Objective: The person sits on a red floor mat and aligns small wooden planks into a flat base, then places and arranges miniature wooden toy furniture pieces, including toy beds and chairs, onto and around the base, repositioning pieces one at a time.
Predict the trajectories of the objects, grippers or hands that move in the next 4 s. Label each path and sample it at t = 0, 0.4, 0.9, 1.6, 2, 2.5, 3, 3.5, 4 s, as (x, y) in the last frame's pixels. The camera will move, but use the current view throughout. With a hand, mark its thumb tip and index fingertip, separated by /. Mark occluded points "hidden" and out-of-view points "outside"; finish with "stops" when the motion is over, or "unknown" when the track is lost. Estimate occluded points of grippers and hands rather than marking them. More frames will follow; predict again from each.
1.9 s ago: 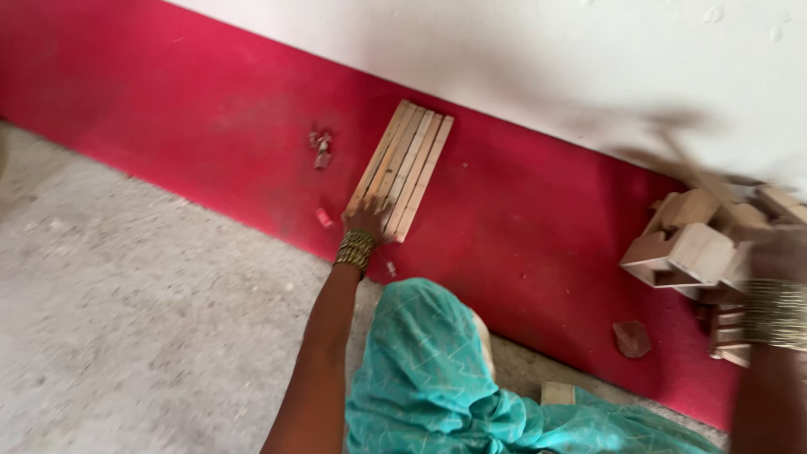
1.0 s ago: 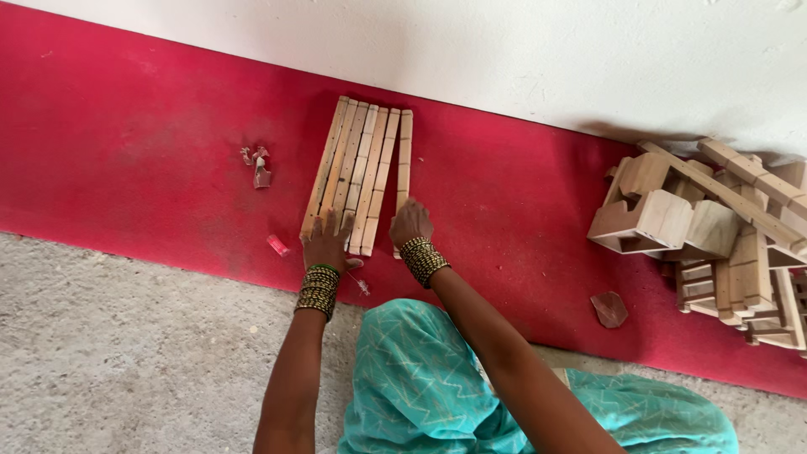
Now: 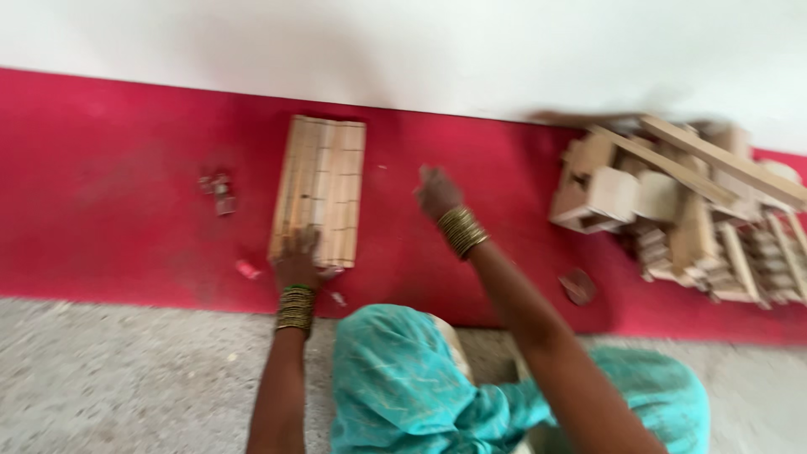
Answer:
wooden plank: (725, 161) (761, 171) (741, 164) (394, 188) (373, 192) (360, 191) stops
wooden plank: (664, 166) (664, 166) (664, 166) (664, 166) (664, 166) (664, 166) (664, 166) (652, 167) (553, 147)
right hand: (413, 186)/(423, 169) (684, 162)/(698, 159) (730, 186)/(748, 191) (406, 223)/(415, 208) (372, 226)/(385, 209) (352, 220)/(365, 200) (468, 202)/(475, 191) (686, 185)/(694, 183) (597, 218)/(611, 217)

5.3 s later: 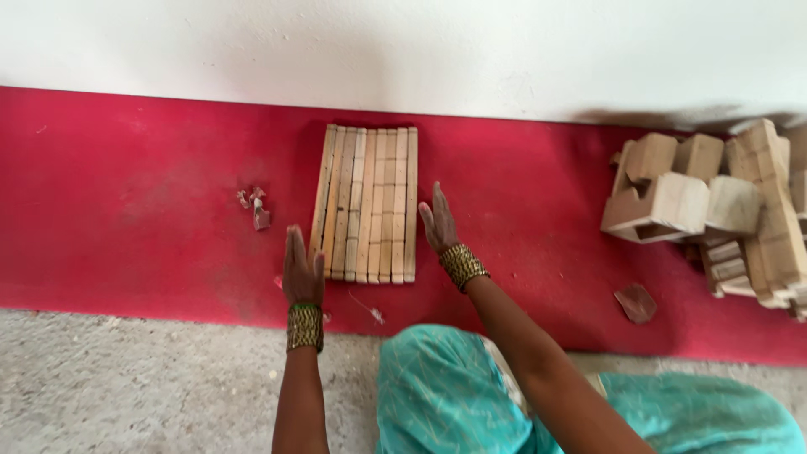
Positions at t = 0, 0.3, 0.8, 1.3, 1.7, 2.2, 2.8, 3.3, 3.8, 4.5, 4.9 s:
row of wooden planks: (351, 202) (350, 200) (304, 201) (289, 200) (297, 203) (288, 207) stops
wooden plank: (388, 204) (388, 202) (339, 203) (326, 201) stops
wooden plank: (400, 204) (399, 203) (351, 203) (339, 202) stops
wooden plank: (411, 204) (409, 202) (363, 204) (350, 201) stops
wooden plank: hidden hidden hidden hidden hidden hidden hidden (787, 222) (778, 206) (446, 180) (373, 206)
left hand: (330, 243)/(297, 217) (338, 254)/(316, 226) (286, 246)/(273, 218) (277, 244)/(261, 216) (284, 163)/(269, 138) (314, 135)/(298, 110) (338, 232)/(299, 209) (406, 209)/(372, 185) (445, 220)/(414, 192) (459, 194)/(445, 169) (352, 252)/(310, 229)
right hand: (416, 196)/(436, 172) (389, 196)/(413, 168) (336, 200)/(363, 172) (328, 201)/(353, 173) (333, 203)/(355, 176) (336, 206)/(356, 178) (326, 198)/(350, 163) (529, 199)/(552, 156) (759, 238)/(782, 240) (457, 218)/(457, 220) (378, 229)/(396, 200)

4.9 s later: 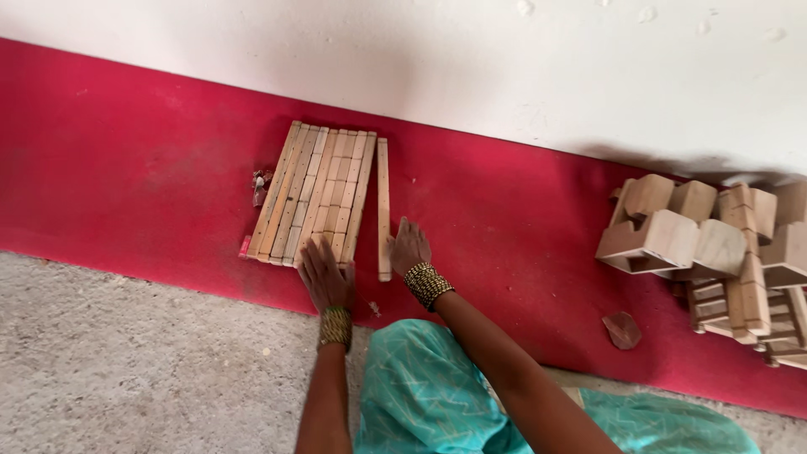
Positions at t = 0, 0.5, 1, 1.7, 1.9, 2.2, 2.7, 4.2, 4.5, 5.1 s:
wooden plank: (338, 198) (338, 198) (338, 198) (338, 198) (338, 198) (338, 198) (338, 198) (345, 201) (354, 205) (352, 205)
wooden plank: (349, 199) (349, 199) (349, 199) (349, 199) (349, 199) (349, 199) (349, 199) (355, 203) (365, 209) (362, 208)
wooden plank: (359, 201) (359, 201) (359, 201) (359, 201) (359, 201) (359, 201) (359, 201) (363, 205) (371, 212) (370, 210)
left hand: (358, 248)/(321, 220) (358, 256)/(318, 231) (361, 260)/(340, 230) (266, 226)/(229, 241) (271, 220)/(233, 236) (269, 221)/(222, 241) (281, 206)/(235, 201) (312, 160)/(270, 143) (323, 169)/(283, 145) (344, 223)/(295, 193)
right hand: (384, 231)/(405, 207) (368, 224)/(378, 208) (367, 218)/(376, 195) (385, 225)/(388, 200) (387, 225)/(389, 202) (384, 226)/(388, 203) (384, 229)/(389, 204) (354, 236)/(377, 205) (356, 250)/(387, 220) (369, 251)/(394, 220)

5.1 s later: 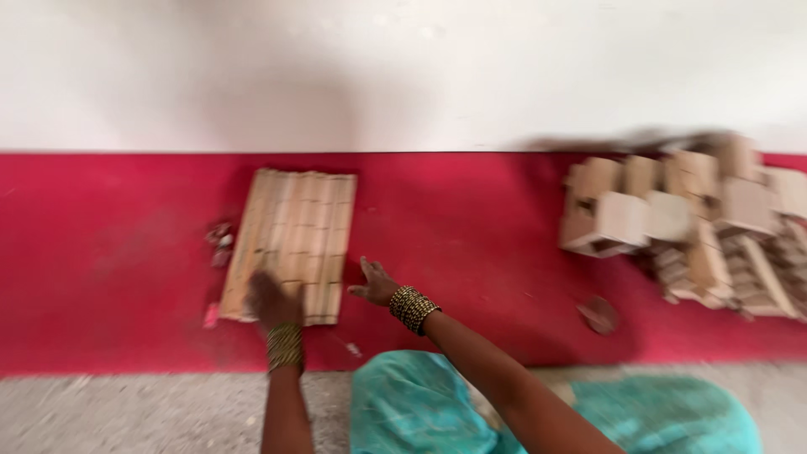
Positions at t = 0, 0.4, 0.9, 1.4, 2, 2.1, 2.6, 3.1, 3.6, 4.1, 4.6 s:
wooden plank: (704, 233) (704, 233) (719, 204) (429, 240) (355, 247) stops
wooden plank: hidden hidden hidden (689, 230) (689, 230) (689, 230) (689, 230) (689, 230) (706, 204) (406, 226) (360, 257)
left hand: (309, 268)/(251, 250) (310, 310)/(265, 288) (323, 314)/(286, 288) (321, 318)/(279, 287) (323, 314)/(279, 291) (323, 315)/(280, 294) (322, 315)/(279, 295) (318, 317)/(273, 296) (320, 315)/(275, 296) stops
right hand: (341, 290)/(361, 251) (579, 220)/(605, 201) (711, 248)/(733, 241) (446, 257)/(440, 255) (348, 282)/(365, 261) (352, 278)/(367, 256) (349, 268)/(359, 236) (657, 230)/(681, 212) (696, 268)/(731, 258) (405, 237)/(405, 240) (349, 269)/(371, 268)

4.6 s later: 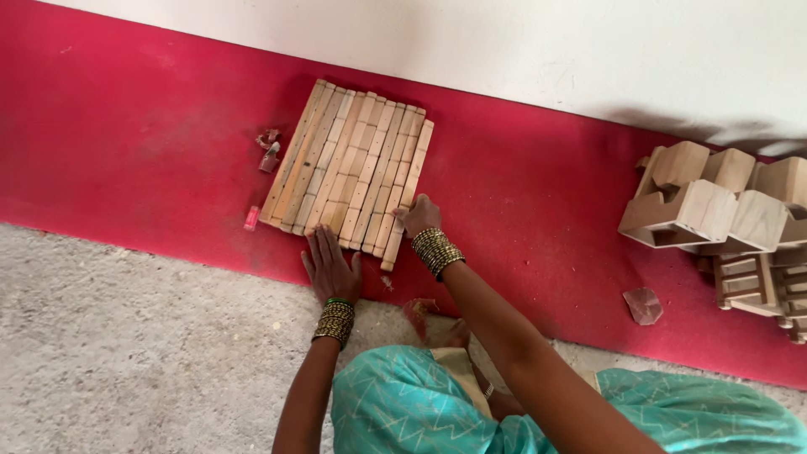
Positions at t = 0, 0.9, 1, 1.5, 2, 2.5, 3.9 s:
left hand: (360, 248)/(322, 218) (361, 247)/(323, 218) (359, 246)/(321, 217) (420, 252)/(436, 214) (420, 253)/(429, 213) (419, 223)/(393, 176) (430, 243)/(418, 198)
right hand: (391, 207)/(413, 211) (403, 188)/(420, 165) (404, 187)/(422, 167) (436, 205)/(448, 173) (444, 207)/(454, 177) (678, 178)/(718, 160) (689, 242)/(705, 230)

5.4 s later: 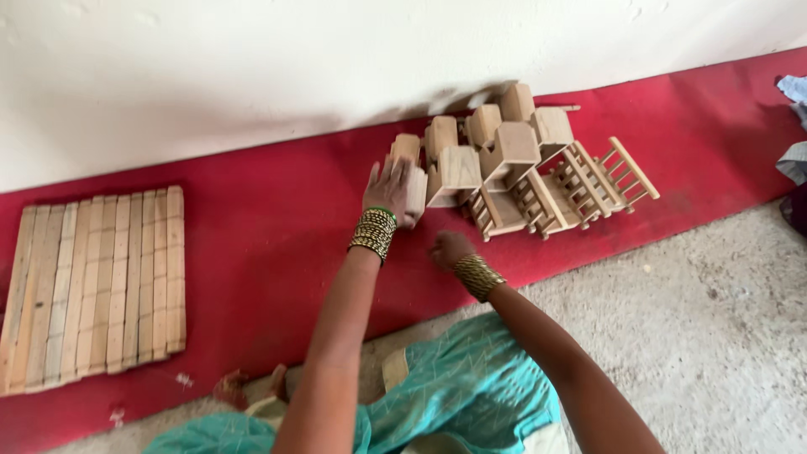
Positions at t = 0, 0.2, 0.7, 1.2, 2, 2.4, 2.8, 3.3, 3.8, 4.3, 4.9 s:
boxy wooden toy: (403, 180) (402, 183) (298, 220) (295, 221) (292, 218) (298, 217) (291, 219) (265, 223) (268, 223) (298, 221) (325, 250)
reddish-brown sandpaper piece: (438, 251) (460, 187) (325, 191) (302, 230) (300, 220) (316, 200) (311, 215) (248, 236) (267, 228) (343, 261) (326, 196)
left hand: (413, 224)/(408, 158) (402, 218)/(403, 164) (310, 236)/(296, 192) (324, 231)/(273, 172) (325, 239)/(279, 173) (312, 242)/(278, 175) (301, 233)/(279, 186) (259, 269)/(217, 218) (264, 265)/(226, 212) (332, 274)/(303, 215) (332, 305)/(335, 262)
right hand: (423, 249)/(432, 242) (444, 178)/(455, 180) (322, 175)/(313, 176) (303, 229)/(296, 220) (295, 212)/(291, 216) (317, 196)/(314, 186) (315, 216)/(312, 207) (258, 230)/(247, 228) (277, 212)/(268, 208) (336, 246)/(332, 241) (319, 177)/(321, 182)

